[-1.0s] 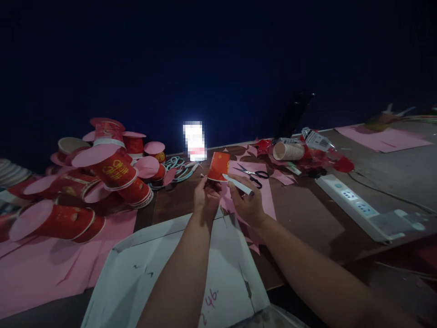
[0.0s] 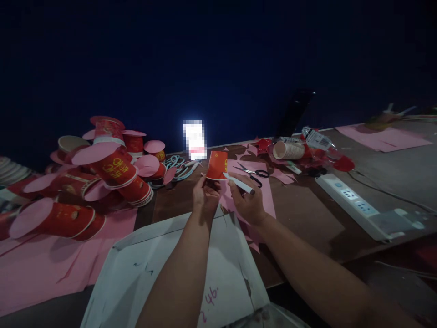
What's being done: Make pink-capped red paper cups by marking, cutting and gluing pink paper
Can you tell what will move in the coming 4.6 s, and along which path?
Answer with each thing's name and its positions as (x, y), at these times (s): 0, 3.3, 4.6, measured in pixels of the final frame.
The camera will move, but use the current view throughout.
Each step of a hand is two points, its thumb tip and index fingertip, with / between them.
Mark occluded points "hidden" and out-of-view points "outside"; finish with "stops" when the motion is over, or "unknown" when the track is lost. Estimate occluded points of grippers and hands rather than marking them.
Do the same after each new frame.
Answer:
right hand: (232, 183)/(228, 174) (239, 177)/(234, 168) (234, 180)/(230, 172)

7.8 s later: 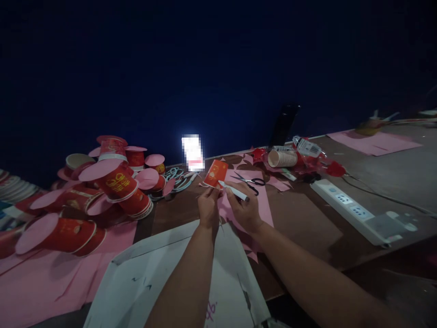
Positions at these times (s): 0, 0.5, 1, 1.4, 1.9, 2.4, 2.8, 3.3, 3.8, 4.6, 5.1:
left hand: (221, 186)/(222, 185) (220, 185)/(220, 187) (215, 186)/(213, 188) (215, 185)/(212, 188) (217, 185)/(215, 186) (217, 185)/(216, 186) (216, 186)/(214, 187) (209, 185)/(210, 184) (211, 185)/(213, 185) (218, 185)/(221, 186) (218, 184)/(222, 189)

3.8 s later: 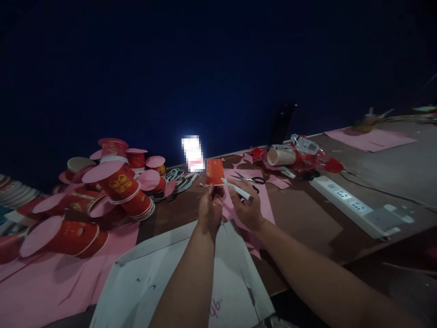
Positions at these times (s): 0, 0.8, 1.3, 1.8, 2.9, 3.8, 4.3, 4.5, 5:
left hand: (213, 184)/(214, 184) (219, 184)/(222, 185) (219, 183)/(223, 187) (220, 183)/(224, 186) (223, 185)/(226, 188) (223, 186)/(228, 188) (217, 184)/(219, 186) stops

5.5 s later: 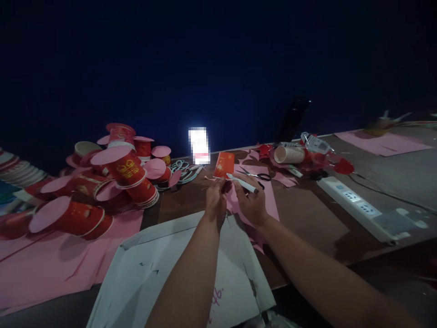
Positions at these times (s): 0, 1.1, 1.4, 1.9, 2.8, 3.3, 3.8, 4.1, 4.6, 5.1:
white glue pen: (243, 183) (244, 183) (244, 182) (244, 182) (250, 177) (242, 183) (242, 177) stops

